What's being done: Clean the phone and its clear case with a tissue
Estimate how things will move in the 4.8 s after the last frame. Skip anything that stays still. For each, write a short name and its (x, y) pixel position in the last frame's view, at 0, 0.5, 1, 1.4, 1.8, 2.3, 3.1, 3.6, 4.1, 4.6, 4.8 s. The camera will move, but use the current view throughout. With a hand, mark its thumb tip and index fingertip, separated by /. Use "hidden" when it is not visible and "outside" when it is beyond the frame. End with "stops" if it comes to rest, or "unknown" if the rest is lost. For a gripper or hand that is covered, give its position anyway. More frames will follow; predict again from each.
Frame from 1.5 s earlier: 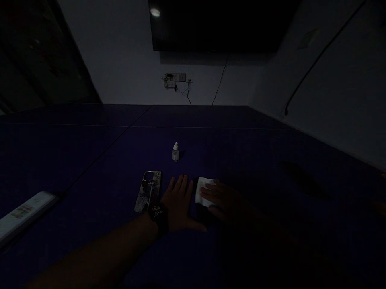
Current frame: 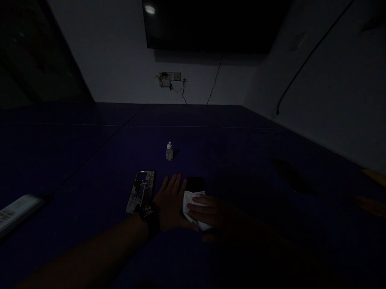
white tissue: (195, 210) (200, 205) (208, 207) (208, 208) (209, 207) (205, 213) (205, 198) (206, 187) (206, 180) (205, 181) (201, 179)
right hand: (206, 244)/(191, 215) (210, 237)/(195, 213) (217, 229)/(204, 215) (219, 228)/(206, 217) (219, 234)/(204, 219) (218, 235)/(203, 217) (211, 216)/(199, 200) (209, 202)/(199, 190) (206, 194)/(197, 183) (207, 197)/(200, 182) (199, 195)/(193, 179)

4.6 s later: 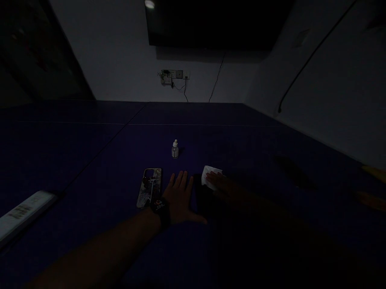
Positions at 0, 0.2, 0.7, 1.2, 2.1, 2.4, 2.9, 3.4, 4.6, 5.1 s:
white tissue: (211, 177) (207, 175) (201, 175) (203, 176) (201, 178) (215, 178) (207, 177) (208, 176) (210, 181) (210, 176)
right hand: (214, 193)/(205, 178) (205, 191)/(199, 176) (199, 190)/(193, 176) (202, 191)/(196, 176) (203, 195)/(195, 179) (213, 185)/(207, 177) (205, 195)/(200, 176) (207, 194)/(201, 177) (211, 191)/(203, 183) (210, 190)/(202, 179)

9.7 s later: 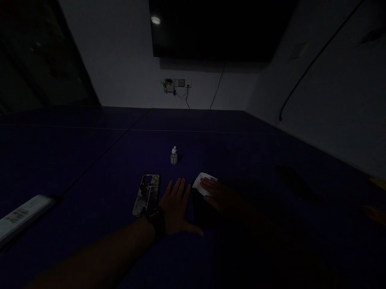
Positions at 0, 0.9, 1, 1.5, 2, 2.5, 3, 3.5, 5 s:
white tissue: (204, 184) (200, 193) (207, 192) (207, 186) (204, 187) (198, 189) (203, 192) (197, 205) (201, 197)
right hand: (206, 197)/(199, 185) (203, 204)/(193, 195) (208, 200)/(199, 194) (207, 198)/(200, 188) (208, 202)/(200, 188) (200, 207)/(191, 192) (203, 211)/(194, 196) (203, 230)/(192, 207) (204, 221)/(195, 199)

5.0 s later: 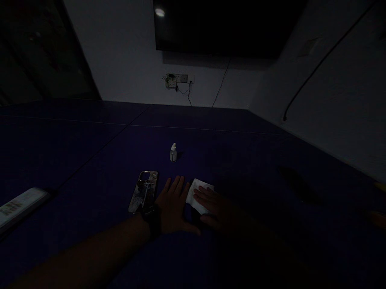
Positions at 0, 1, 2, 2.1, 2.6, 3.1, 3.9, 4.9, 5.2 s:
white tissue: (200, 197) (198, 210) (211, 221) (215, 218) (213, 209) (206, 217) (227, 190) (234, 184) (233, 186)
black smartphone: (200, 205) (200, 205) (200, 205) (200, 205) (200, 205) (200, 205) (200, 205) (207, 208) (212, 210)
right hand: (202, 221)/(193, 198) (206, 244)/(193, 215) (219, 238)/(205, 221) (221, 233)/(208, 220) (219, 231)/(206, 212) (220, 245)/(203, 218) (232, 187)/(225, 188) (242, 180)/(234, 179) (240, 181)/(232, 180)

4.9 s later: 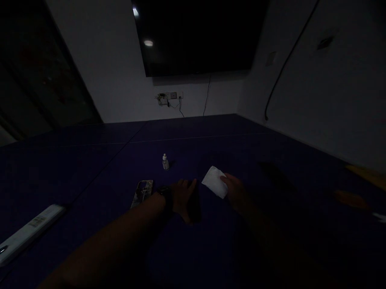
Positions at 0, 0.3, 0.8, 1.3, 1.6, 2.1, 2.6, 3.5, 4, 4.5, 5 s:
white tissue: (215, 181) (214, 183) (203, 193) (198, 191) (197, 191) (198, 188) (197, 189) (200, 191) (201, 191) (201, 194) (199, 198)
black smartphone: (193, 204) (195, 204) (193, 207) (193, 211) (193, 212) (194, 213) (194, 214) (193, 213) (193, 215) (193, 216) (192, 219)
left hand: (190, 228)/(197, 180) (191, 232)/(194, 176) (198, 244)/(185, 178) (194, 251)/(188, 180) (195, 253)/(188, 180) (196, 254)/(186, 180) (194, 254)/(186, 181) (193, 255)/(186, 181) (192, 258)/(187, 181) stops
right hand: (220, 177)/(216, 178) (217, 178)/(214, 179) (203, 187)/(199, 190) (198, 191)/(191, 186) (196, 189)/(190, 185) (203, 198)/(190, 192) (202, 198)/(189, 189) (201, 198)/(190, 187) (204, 202)/(193, 191) (204, 203)/(193, 189) (205, 208)/(192, 195)

